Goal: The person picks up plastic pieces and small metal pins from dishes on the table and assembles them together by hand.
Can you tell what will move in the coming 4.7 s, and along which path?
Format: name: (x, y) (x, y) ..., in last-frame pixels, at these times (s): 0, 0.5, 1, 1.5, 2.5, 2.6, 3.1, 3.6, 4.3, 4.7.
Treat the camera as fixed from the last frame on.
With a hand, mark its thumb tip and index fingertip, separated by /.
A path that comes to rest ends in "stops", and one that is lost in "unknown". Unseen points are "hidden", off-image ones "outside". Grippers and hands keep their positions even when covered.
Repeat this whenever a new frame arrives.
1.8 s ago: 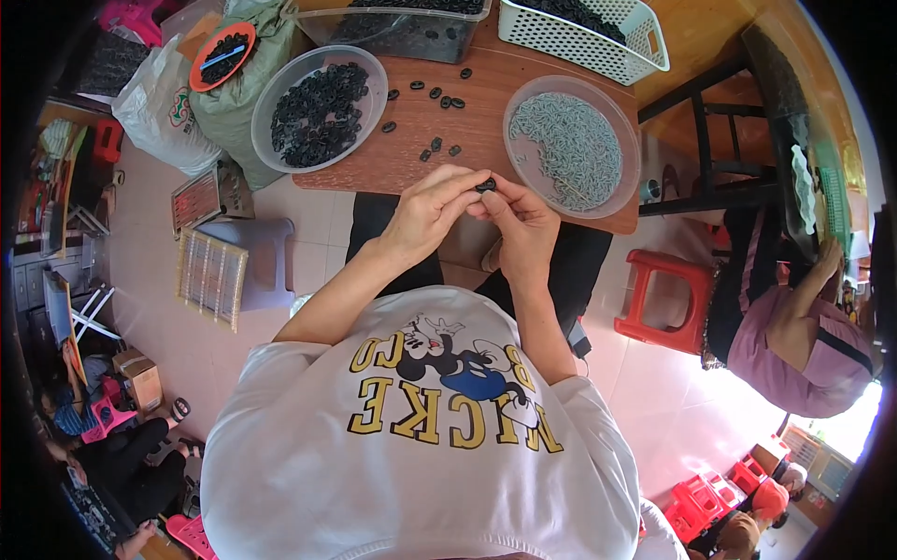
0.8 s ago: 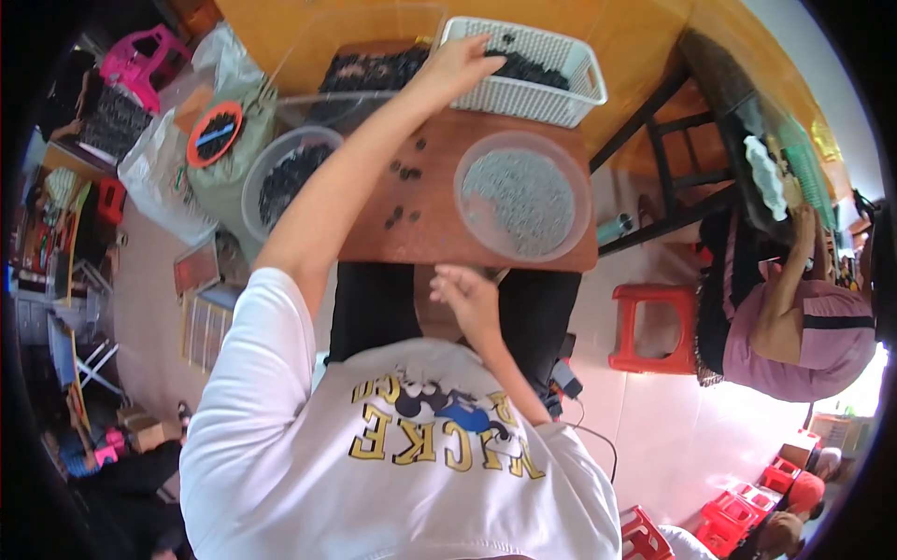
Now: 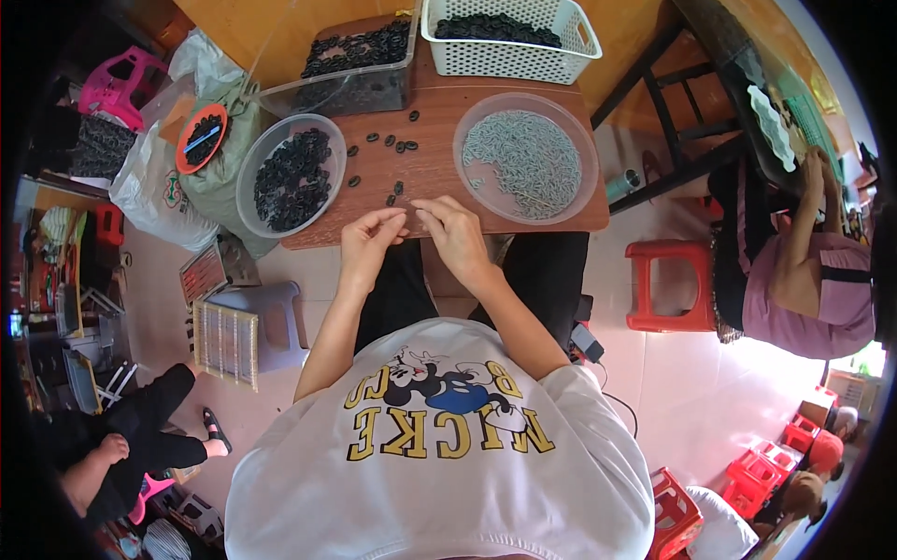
black plastic base piece: (431, 214) (447, 241) (472, 244) (474, 243) (500, 241) (500, 242) (501, 219) (452, 215) (451, 231) (442, 237)
small metal pin: hidden hidden hidden hidden hidden hidden (481, 183) (448, 219) (448, 235) (441, 241)
left hand: (399, 219)/(403, 211) (438, 237)/(443, 237) (465, 238)/(467, 234) (466, 243)/(469, 240) (463, 162)/(461, 158) (463, 162)/(461, 158) (472, 182)/(474, 179) (432, 212)/(433, 206) (439, 229)/(440, 212) (425, 236)/(428, 220)
right hand: (425, 213)/(421, 199) (452, 246)/(455, 221) (479, 244)/(476, 234) (478, 249)/(473, 243) (506, 246)/(503, 240) (506, 246)/(503, 240) (507, 224)/(505, 214) (457, 222)/(458, 211) (454, 238)/(456, 231) (447, 243)/(448, 234)

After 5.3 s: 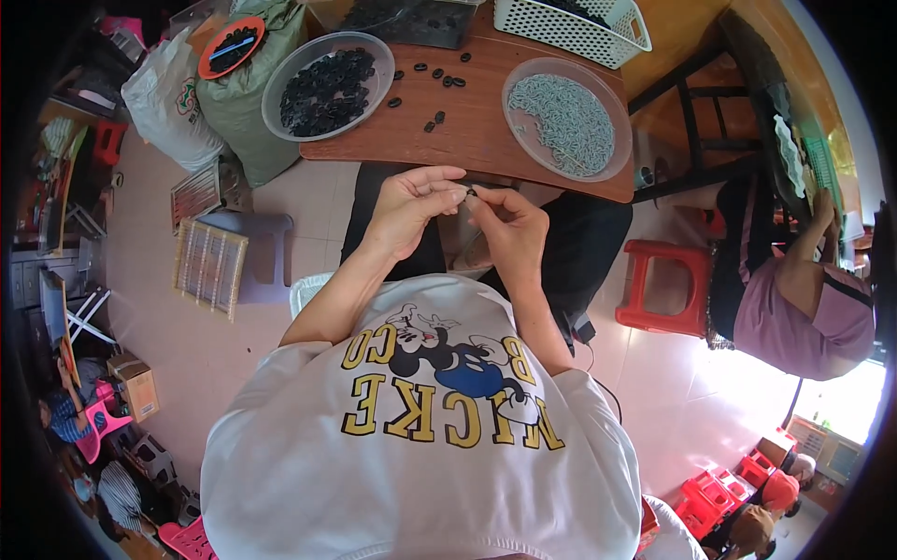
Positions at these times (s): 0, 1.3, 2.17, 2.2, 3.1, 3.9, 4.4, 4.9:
black plastic base piece: (469, 192) (497, 157) (482, 135) (481, 136) (480, 140) (482, 138) (482, 141) (493, 141)
black oval plastic cap: (458, 83) (458, 83) (472, 117) (474, 117) (479, 125) (480, 135) (482, 139) (492, 140)
small metal pin: (467, 197) (491, 154) (479, 134) (478, 135) (478, 139) hidden hidden hidden
left hand: (455, 194)/(459, 173) (452, 87)/(461, 72) (462, 115)/(469, 108) (463, 114)/(469, 107) (462, 124)/(466, 119) (471, 148)/(476, 128) (469, 149)/(477, 132) (482, 139)/(489, 130)
right hand: (474, 202)/(475, 193) (500, 164)/(501, 156) (490, 136)/(489, 129) (489, 137)/(487, 131) (487, 143)/(487, 138) (487, 145)/(486, 125) (487, 150)/(485, 131) (494, 152)/(494, 134)

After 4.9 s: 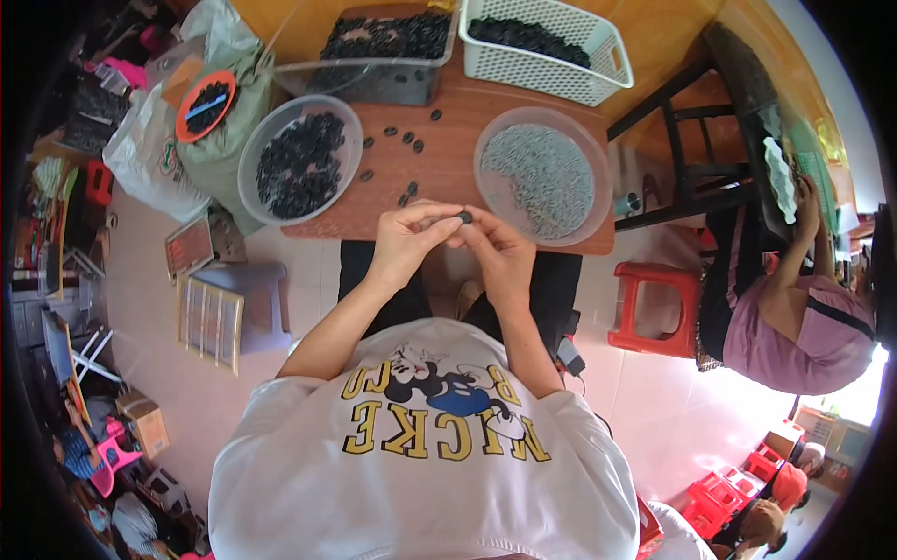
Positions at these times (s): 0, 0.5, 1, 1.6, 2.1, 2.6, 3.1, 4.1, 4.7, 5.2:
black plastic base piece: hidden hidden (413, 189) (414, 206) (441, 227) (464, 252) (487, 248) (546, 260) (539, 256) (529, 236)
left hand: (452, 220)/(460, 208) outside (380, 199)/(384, 190) (400, 207)/(412, 205) (433, 225)/(436, 223) (454, 243)/(459, 241) (479, 247)/(479, 237) (507, 199)/(509, 194) (509, 191)/(513, 184) (506, 216)/(512, 216)
right hand: (466, 230)/(466, 208) (451, 243)/(448, 228) (417, 197)/(422, 181) (419, 216)/(422, 202) (451, 235)/(450, 224) (474, 257)/(475, 247) (489, 256)/(489, 252) (553, 263)/(551, 260) (547, 258)/(548, 247) (533, 244)/(534, 231)

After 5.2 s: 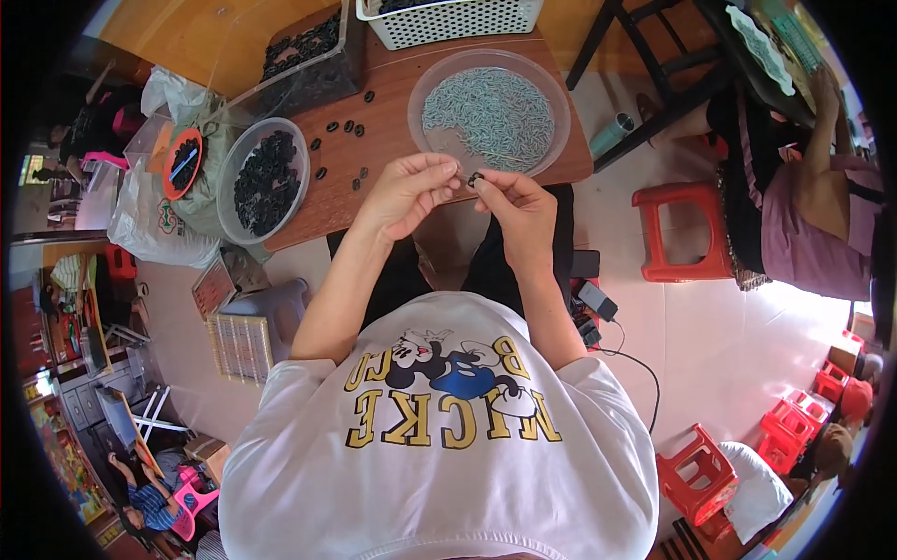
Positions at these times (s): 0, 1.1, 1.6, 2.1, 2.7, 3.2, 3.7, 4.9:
black plastic base piece: (475, 179) (453, 189) (449, 195) (424, 201) (422, 196) (396, 174) (382, 166) (386, 177)
black oval plastic cap: (359, 130) (359, 130) (359, 130) (359, 130) (354, 127) (350, 124) (372, 157) (378, 174)
small metal pin: (460, 175) (449, 194) (447, 198) (422, 205) (416, 194) (391, 172) (379, 167) hidden
left hand: (446, 166)/(455, 165) (435, 182)/(448, 183) (438, 193)/(446, 193) (411, 201)/(418, 201) (368, 133)/(364, 127) (359, 141)/(363, 133) (360, 165)/(368, 156) (379, 193)/(377, 170)
right hand: (482, 186)/(481, 172) (460, 195)/(459, 185) (451, 198)/(448, 191) (430, 204)/(430, 199) (427, 198)/(425, 190) (403, 174)/(400, 164) (390, 164)/(389, 159) (392, 180)/(389, 158)

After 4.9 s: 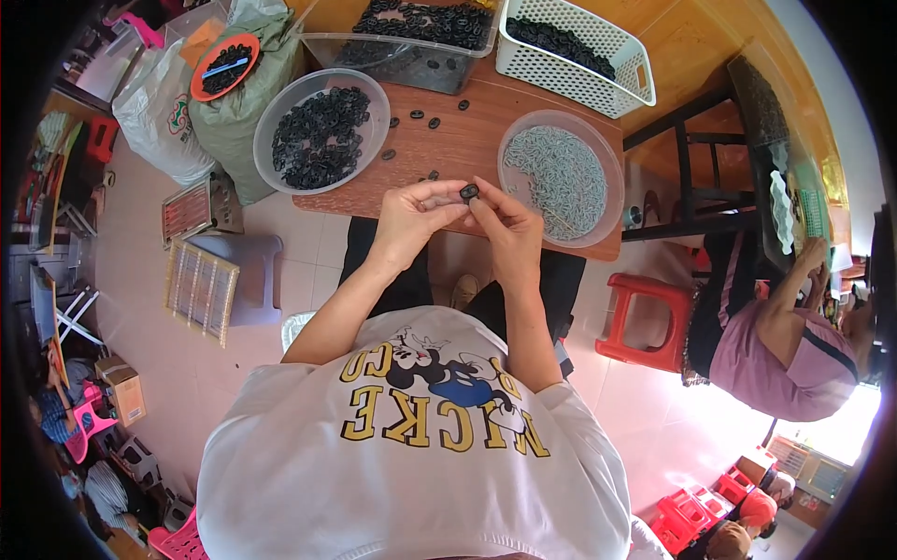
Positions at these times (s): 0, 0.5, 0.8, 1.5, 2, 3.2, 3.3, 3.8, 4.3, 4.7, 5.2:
black plastic base piece: (471, 196) (469, 204) (467, 207) (462, 211) (460, 211) hidden hidden hidden hidden hidden hidden
black oval plastic cap: (469, 190) (469, 200) (467, 203) (462, 209) (460, 208) hidden hidden hidden hidden hidden hidden
black plastic base piece: (433, 175) (433, 175) (433, 175) (433, 175) (433, 175) hidden hidden hidden (478, 258) (492, 256) (510, 225)
left hand: (460, 208)/(465, 184) (460, 213)/(469, 192) (453, 210)/(463, 193) (453, 222)/(459, 200) (451, 218)/(457, 200) (469, 128)/(475, 114) (434, 159)/(441, 145) (465, 160)/(470, 150) (525, 197)/(525, 190) (523, 185)/(524, 181) (479, 211)/(487, 207)
right hand: (477, 202)/(479, 179) (476, 212)/(474, 190) (473, 216)/(471, 194) (468, 220)/(467, 201) (468, 216)/(465, 203) (443, 180)/(437, 166) (442, 177)/(437, 168) (447, 177)/(449, 165) (477, 264)/(482, 257) (492, 261)/(495, 254) (510, 232)/(511, 218)

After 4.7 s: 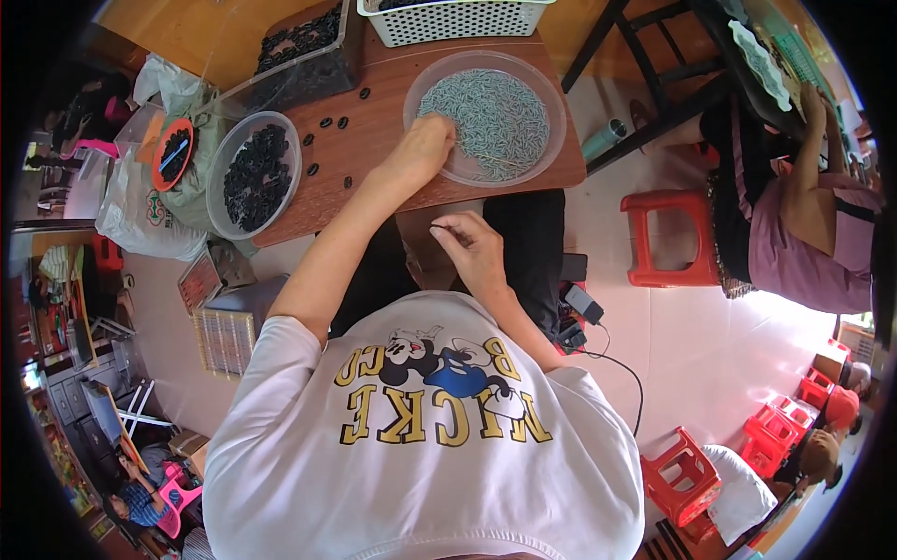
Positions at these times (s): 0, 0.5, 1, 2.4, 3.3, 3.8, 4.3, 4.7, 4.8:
black plastic base piece: (433, 225) (428, 188) (397, 193) (388, 206) (397, 207) (407, 188) (381, 181) (377, 193) (378, 192)
black oval plastic cap: (364, 92) (364, 92) (364, 92) (364, 92) (352, 86) (370, 145) (364, 175) stops
small metal pin: hidden (410, 186) (399, 198) (390, 211) (397, 207) (406, 184) (383, 177) (380, 188) (380, 189)
left hand: (449, 142)/(449, 138) (395, 188)/(405, 180) (382, 194)/(387, 181) (380, 205)/(385, 185) (367, 101)/(369, 90) (362, 144)/(376, 131) (357, 182)/(367, 165) (356, 190)/(364, 173) (359, 190)/(366, 175)
right hand: (439, 230)/(440, 222) (435, 195)/(434, 180) (406, 198)/(407, 187) (392, 210)/(395, 205) (407, 212)/(409, 205) (417, 190)/(414, 181) (396, 183)/(394, 172) (390, 191)/(391, 184) (389, 191)/(391, 184)

